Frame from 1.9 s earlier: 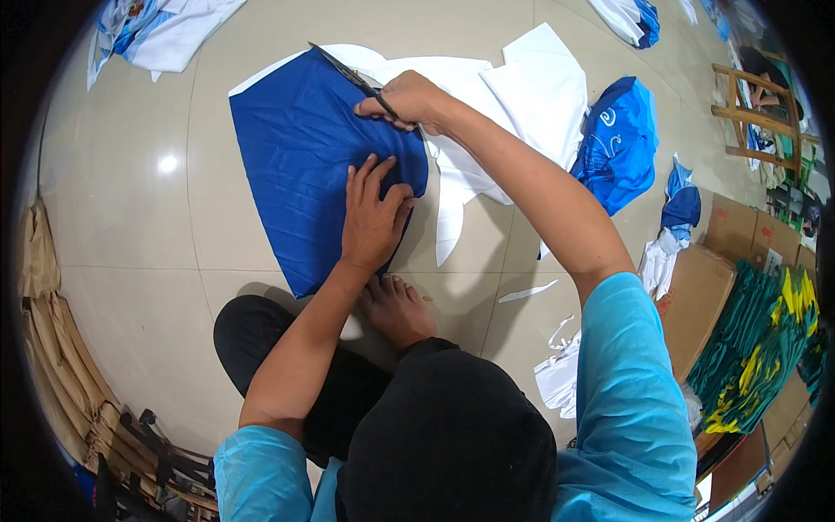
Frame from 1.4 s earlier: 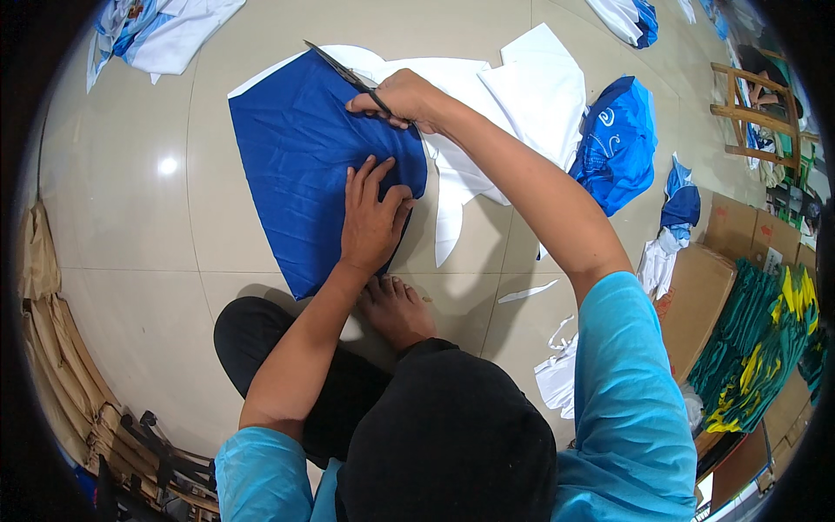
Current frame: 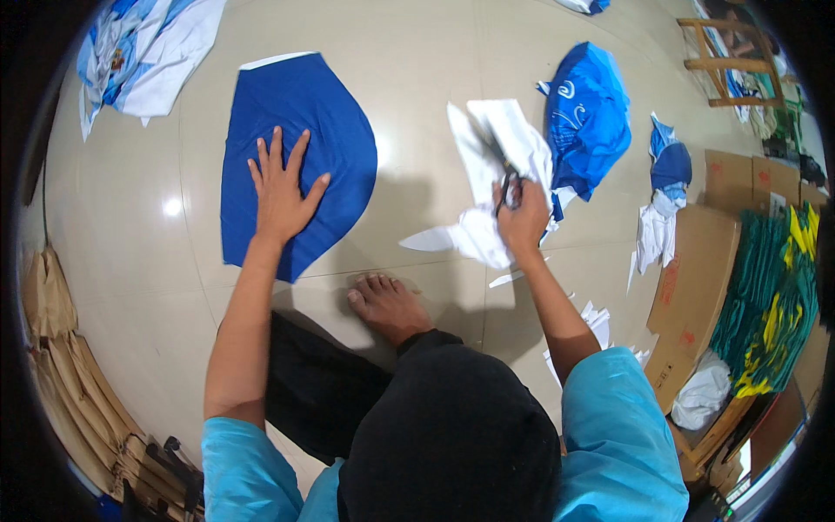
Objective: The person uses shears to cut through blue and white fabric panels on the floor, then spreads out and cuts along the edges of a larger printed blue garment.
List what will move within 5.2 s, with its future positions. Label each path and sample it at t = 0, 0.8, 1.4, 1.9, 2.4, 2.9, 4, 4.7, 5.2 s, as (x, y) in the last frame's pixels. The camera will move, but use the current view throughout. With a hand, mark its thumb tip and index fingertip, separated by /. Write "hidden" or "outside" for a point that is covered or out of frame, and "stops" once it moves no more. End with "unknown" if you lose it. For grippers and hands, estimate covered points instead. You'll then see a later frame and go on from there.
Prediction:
black metal shears: (504, 167) (509, 255) (547, 281) (582, 317) (579, 336) (561, 292) (456, 244) stops
dark blue fabric panel: (298, 159) (334, 179) (328, 176) (328, 176) (318, 174) (316, 193) (323, 200) stops
large white fabric offcut: (496, 189) (540, 293) (562, 324) (578, 352) (605, 351) stops
thin white fabric strip: (274, 59) (408, 105) (397, 97) (397, 97) (402, 102) (424, 139) (429, 144) stops
left hand: (324, 179)/(306, 135) (373, 204)/(363, 166) (353, 199)/(341, 163) (344, 194)/(328, 160) (369, 209)/(359, 168) (398, 231)/(398, 197) (420, 217)/(419, 209) stops
right hand: (496, 187)/(515, 194) (511, 276)/(533, 265) (542, 296)/(565, 292) (576, 334)/(592, 328) (565, 346)/(580, 347) (547, 303)/(549, 304) (449, 269)/(465, 288) stops

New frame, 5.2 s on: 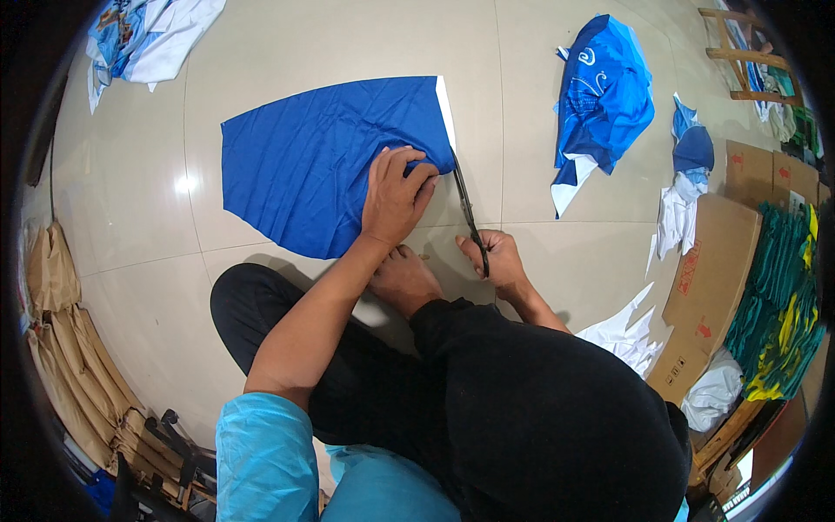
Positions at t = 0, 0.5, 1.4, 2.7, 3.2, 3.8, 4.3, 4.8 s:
black metal shears: (470, 214) (469, 214) (467, 206) (465, 198) (465, 198) (463, 187) (463, 188) (462, 179)
right hand: (460, 238)/(473, 259) (459, 240)/(474, 261) (457, 230)/(469, 250) (453, 221)/(467, 242) (453, 223)/(466, 242) (452, 213)/(465, 233) (451, 213)/(465, 234) (450, 204)/(462, 222)

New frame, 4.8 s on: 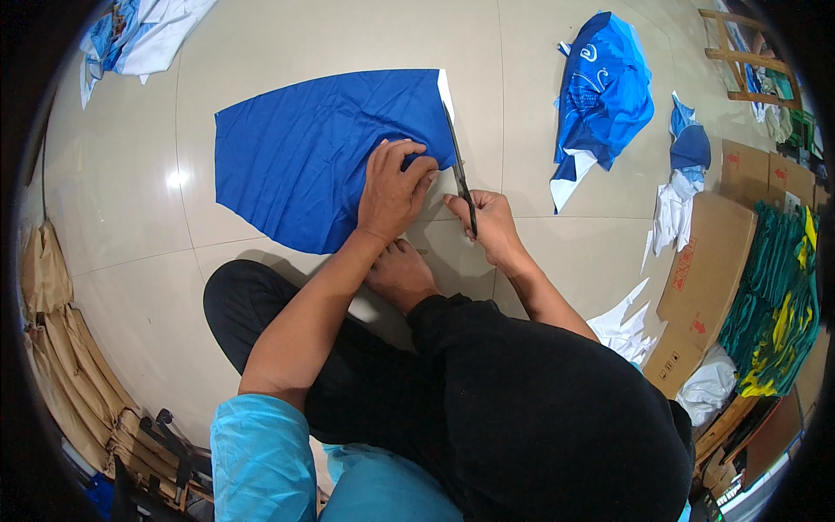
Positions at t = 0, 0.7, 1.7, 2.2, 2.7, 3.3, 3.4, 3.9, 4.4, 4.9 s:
black metal shears: (461, 174) (460, 165) (459, 156) (459, 156) (458, 149) (458, 147) (457, 143) stops
right hand: (448, 199)/(460, 216) (445, 191)/(461, 208) (442, 181)/(458, 200) (444, 182)/(459, 200) (443, 173)/(456, 189) (441, 172)/(458, 188) (442, 168)/(459, 184) (441, 166)/(458, 181) stops

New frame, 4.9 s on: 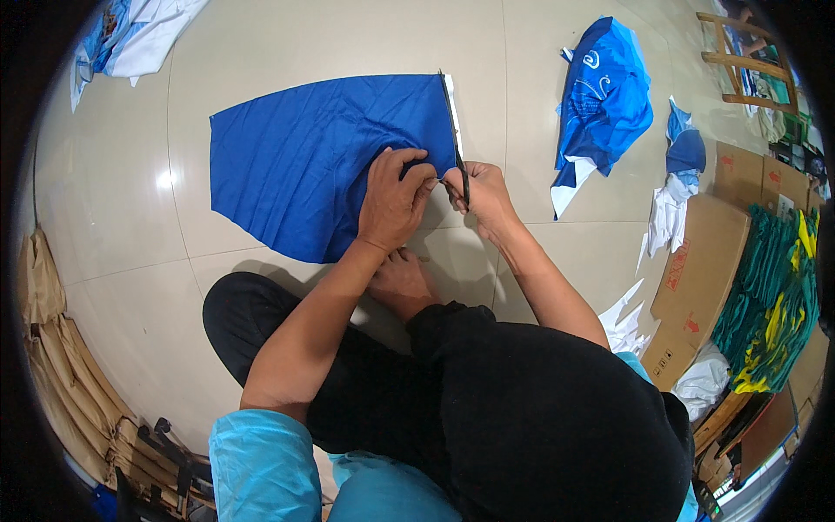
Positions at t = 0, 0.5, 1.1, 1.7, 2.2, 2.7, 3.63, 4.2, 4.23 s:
black metal shears: (457, 145) (456, 145) (452, 151) (441, 152) (437, 151) (440, 151) (442, 137) stops
left hand: (433, 181)/(429, 171) (434, 180)/(429, 171) (426, 175)/(424, 167) (416, 172)/(414, 165) stops
right hand: (442, 173)/(455, 186) (443, 173)/(452, 187) (435, 174)/(444, 186) (423, 169)/(426, 183) (420, 169)/(418, 179) (422, 174)/(427, 183) (423, 159)/(428, 172) (427, 167)/(431, 173) (426, 167)/(431, 173)

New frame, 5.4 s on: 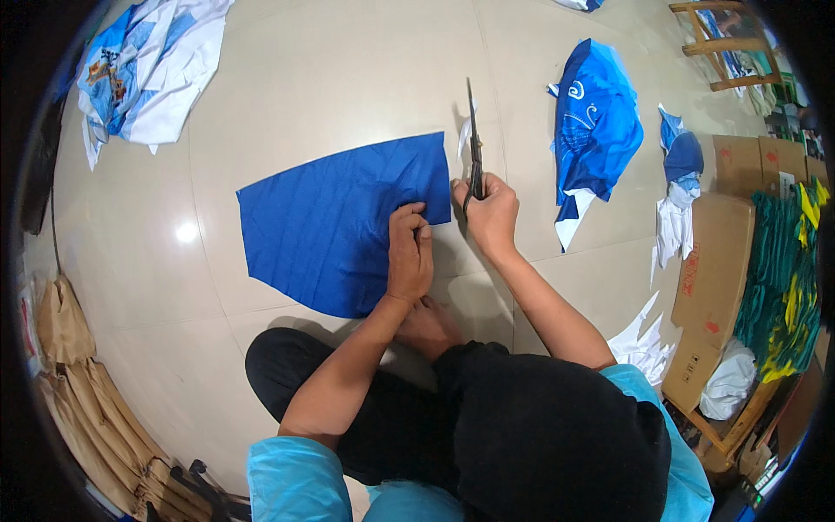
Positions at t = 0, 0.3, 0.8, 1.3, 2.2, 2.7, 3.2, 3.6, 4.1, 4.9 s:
black metal shears: (475, 153) (474, 123) (454, 123) (627, 320) (585, 316) (598, 310) (613, 304) stops
dark blue fabric panel: (342, 223) (342, 223) (355, 218) (341, 209) (593, 126) stops
thin white fabric strip: (465, 136) (473, 98) hidden hidden hidden hidden hidden hidden hidden hidden
large printed blue and white garment fabric: (579, 4) (579, 4) (579, 4) (579, 4) (579, 4) (579, 4) (579, 4) (579, 4) outside (254, 216)
left hand: (425, 225)/(422, 220) (425, 227)/(422, 220) (405, 226)/(378, 191) (385, 219)/(363, 186) (554, 88)/(542, 59) (295, 180)/(283, 168) (269, 154)/(248, 140) (291, 122)/(272, 101) (295, 123)/(279, 103) (291, 284)/(274, 260)
right hand: (457, 182)/(469, 202) (460, 152)/(472, 166) (480, 151)/(483, 141) (614, 335)/(622, 330) (572, 328)/(578, 328) (486, 314)/(499, 304) (537, 296)/(541, 288) (513, 57)/(519, 39) (484, 15)/(487, 15) (381, 174)/(363, 142)

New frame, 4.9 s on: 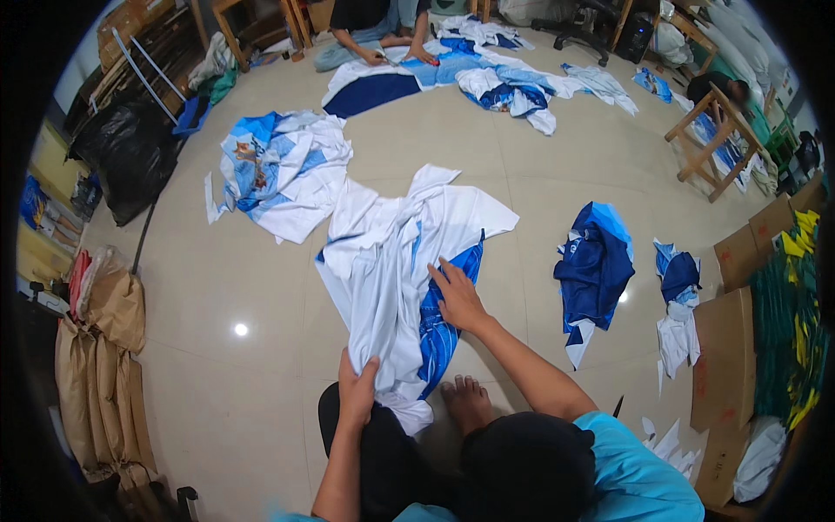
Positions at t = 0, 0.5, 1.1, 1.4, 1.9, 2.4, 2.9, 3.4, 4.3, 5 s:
dark blue fabric panel: (594, 271) (594, 271) (602, 264) (596, 255) hidden hidden hidden hidden hidden hidden
bunch of blue patterned fabric pieces: (594, 271) (594, 271) (604, 268) (596, 262) (583, 267) (605, 243) (633, 253) stops
large printed blue and white garment fabric: (402, 281) (340, 375) (382, 347) (383, 343) (379, 340) (397, 334) (377, 343) (382, 348) (352, 283) (382, 245)
left hand: (373, 355)/(363, 341) (142, 421)/(138, 413) (301, 394)/(283, 382) (329, 398)/(316, 384) (327, 398)/(317, 384) (328, 396)/(324, 385) (317, 367)/(292, 351) (283, 330)/(281, 323) (71, 277)/(69, 254) (44, 310)/(46, 282)
right hand: (441, 307)/(432, 283) (463, 301)/(462, 300) (582, 303)/(595, 275) (614, 269)/(615, 262) (565, 292)/(591, 251) (608, 261)/(615, 239) (448, 355)/(452, 326) (538, 270)/(537, 267) (665, 155)/(651, 138) unknown

